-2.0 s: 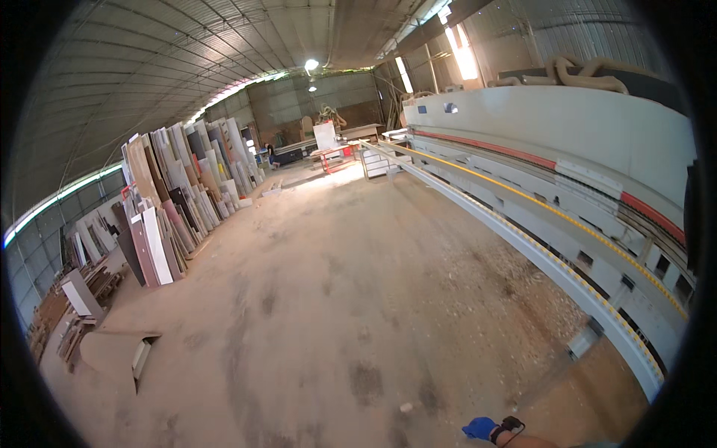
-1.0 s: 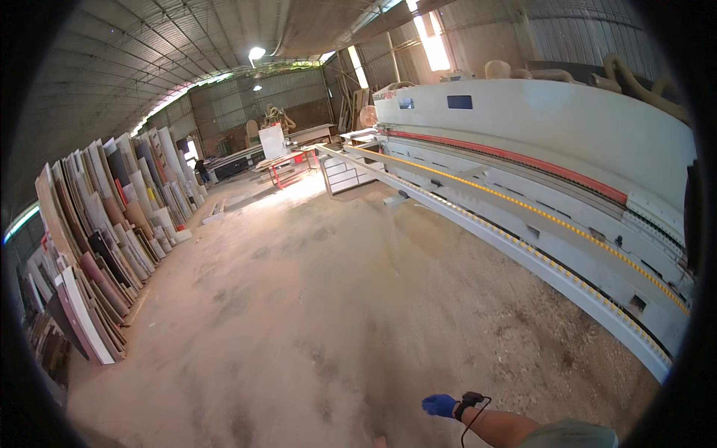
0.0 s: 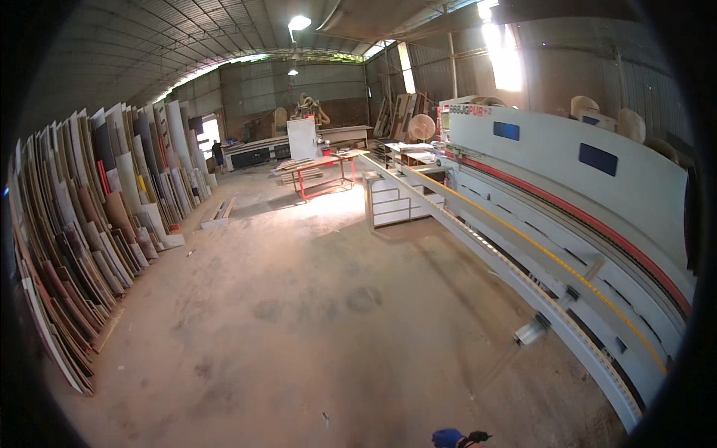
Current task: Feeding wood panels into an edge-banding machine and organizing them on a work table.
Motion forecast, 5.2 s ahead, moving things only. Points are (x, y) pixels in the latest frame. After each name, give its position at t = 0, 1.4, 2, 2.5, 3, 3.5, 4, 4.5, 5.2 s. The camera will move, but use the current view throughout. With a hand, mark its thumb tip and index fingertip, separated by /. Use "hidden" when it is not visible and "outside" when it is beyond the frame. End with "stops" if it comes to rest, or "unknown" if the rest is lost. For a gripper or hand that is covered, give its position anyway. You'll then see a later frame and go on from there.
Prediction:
left hand: outside (307, 260)/(306, 264) (304, 217)/(303, 219) (298, 200)/(297, 201) (290, 185)/(292, 187) (293, 172)/(294, 176) (300, 173)/(301, 176) (292, 169)/(290, 173) (279, 170)/(277, 173)
right hand: (431, 435)/(429, 435) (367, 242)/(369, 244) (347, 212)/(347, 214) (338, 199)/(339, 200) (330, 190)/(332, 192) (312, 158)/(314, 158) (290, 160)/(291, 162) (291, 162)/(292, 165) (310, 158)/(312, 157)

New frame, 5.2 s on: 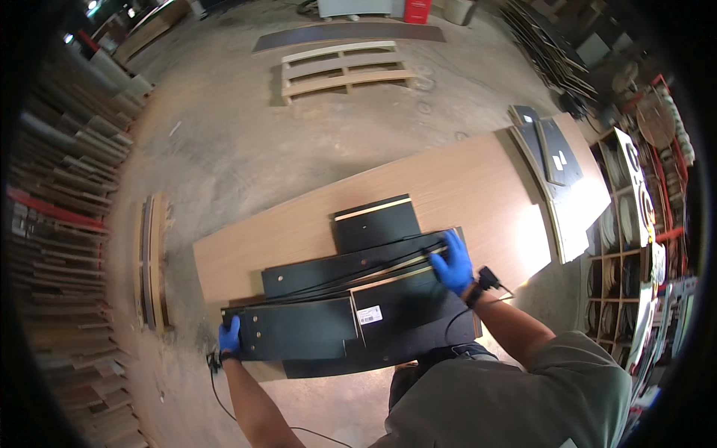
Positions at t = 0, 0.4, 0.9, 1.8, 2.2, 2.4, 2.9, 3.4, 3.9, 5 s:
small narrow black panel: (297, 333) (331, 342) (384, 326) (635, 281) (645, 265) (653, 259) (655, 248) (657, 256) (660, 280) (647, 365)
long black wood panel: (379, 315) (405, 301) (459, 298) (623, 304) (632, 306) (639, 299) (646, 278) (651, 273) stops
left hand: (237, 317)/(237, 319) (269, 340)/(262, 335) (276, 329)/(272, 324) (598, 224)/(585, 211) (632, 226)/(625, 215) (641, 221)/(639, 218) (647, 218)/(644, 213) (656, 248)/(660, 236) (658, 280)/(661, 269) (661, 330)/(655, 335)
right hand: (428, 257)/(440, 234) (468, 251)/(469, 246) (518, 267)/(515, 281) (640, 324)/(629, 332) (640, 340)/(632, 347) (645, 335)/(638, 340) (653, 306)/(647, 311) (655, 303)/(653, 309) (655, 300)/(655, 302) (648, 363)/(647, 363)

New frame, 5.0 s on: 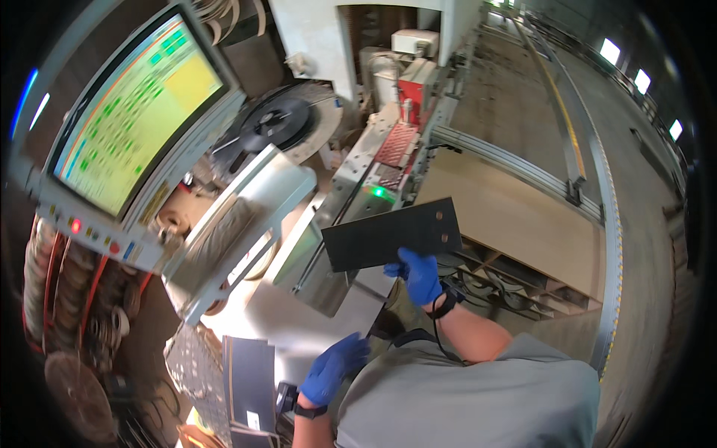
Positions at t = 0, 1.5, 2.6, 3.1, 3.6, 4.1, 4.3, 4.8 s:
small narrow black panel: (392, 235) (410, 182) hidden hidden hidden hidden hidden hidden
small black grooved panel: hidden hidden outside (274, 376) (407, 231) (398, 214) (401, 209) (428, 174)
left hand: (340, 354)/(355, 337) (296, 398)/(304, 390) outside (277, 417)/(279, 406) outside outside outside outside
right hand: (402, 251)/(396, 246) (412, 184)/(411, 189) (398, 240)/(392, 236) (301, 366)/(277, 366) (422, 241)/(416, 241) (400, 226)/(393, 233) (403, 219)/(396, 226) (418, 177)/(413, 184)

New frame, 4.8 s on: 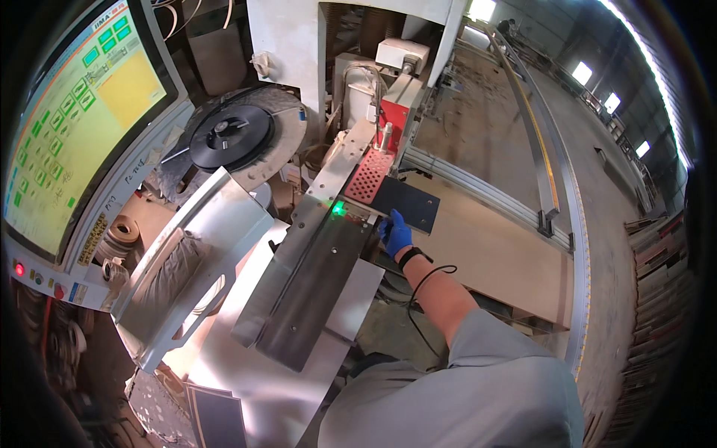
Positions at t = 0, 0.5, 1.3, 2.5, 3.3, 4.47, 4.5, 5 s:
medium black grooved panel: hidden outside hidden (389, 281) (392, 231) hidden hidden hidden
long black wood panel: (221, 423) (221, 423) (221, 423) (221, 423) (221, 423) outside outside outside
left hand: outside outside outside (272, 408)/(257, 399) outside outside outside/(228, 444) outside
right hand: (393, 208)/(387, 216) (399, 176)/(390, 176) (291, 415)/(292, 415) (432, 309)/(431, 302) (443, 252)/(442, 252) (437, 226)/(430, 219) (439, 226)/(430, 221) (304, 403)/(276, 389)

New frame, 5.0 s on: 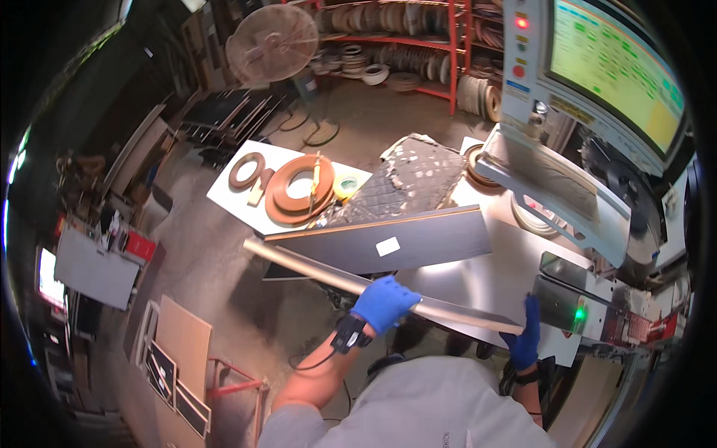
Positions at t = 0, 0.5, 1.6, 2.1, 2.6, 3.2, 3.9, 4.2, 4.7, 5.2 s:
long black wood panel: (381, 293) (396, 276) (595, 371) (559, 406) (574, 398) (590, 406) hidden hidden hidden hidden
long black wood panel: (379, 243) (379, 243) (379, 243) (379, 243) (379, 243) (379, 243) (373, 247) (372, 237) (195, 109) (357, 193)
left hand: (403, 308)/(413, 299) (375, 298)/(385, 305) (552, 342)/(578, 315) (409, 274)/(406, 239) (402, 268)/(399, 235) (399, 265)/(394, 247) (393, 268)/(395, 239) (386, 250)/(384, 237) (203, 161)/(200, 149) (281, 178)/(305, 161)
right hand: (506, 324)/(527, 299) (516, 302)/(522, 293) (543, 367)/(553, 356) (538, 408)/(540, 408) (565, 386)/(566, 384) (589, 391)/(589, 388) (608, 376)/(610, 366) (556, 350)/(554, 343) (488, 311)/(478, 310) (504, 303)/(505, 278)

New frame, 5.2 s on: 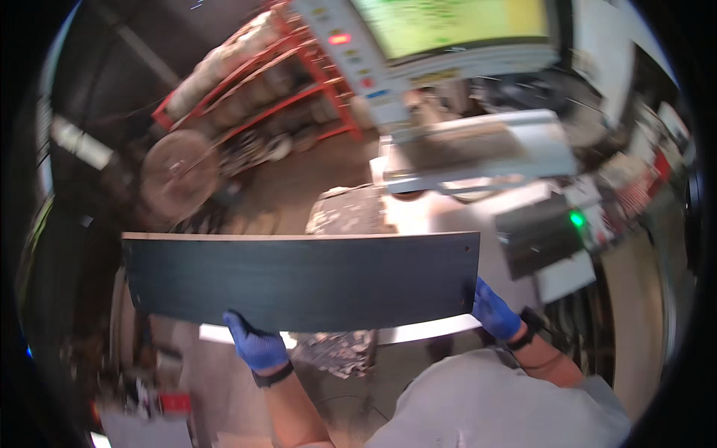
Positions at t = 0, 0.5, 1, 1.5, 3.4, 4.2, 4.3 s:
long black wood panel: (303, 280) (493, 303) (565, 323) (581, 307) hidden hidden hidden
left hand: (227, 315)/(237, 291) (433, 271)/(451, 265) (560, 277)/(561, 288) (585, 249)/(577, 256) (544, 445)/(544, 446) outside outside
right hand: (475, 296)/(465, 272) (593, 383)/(603, 371) (605, 417)/(599, 417) (614, 399)/(617, 394) outside outside outside

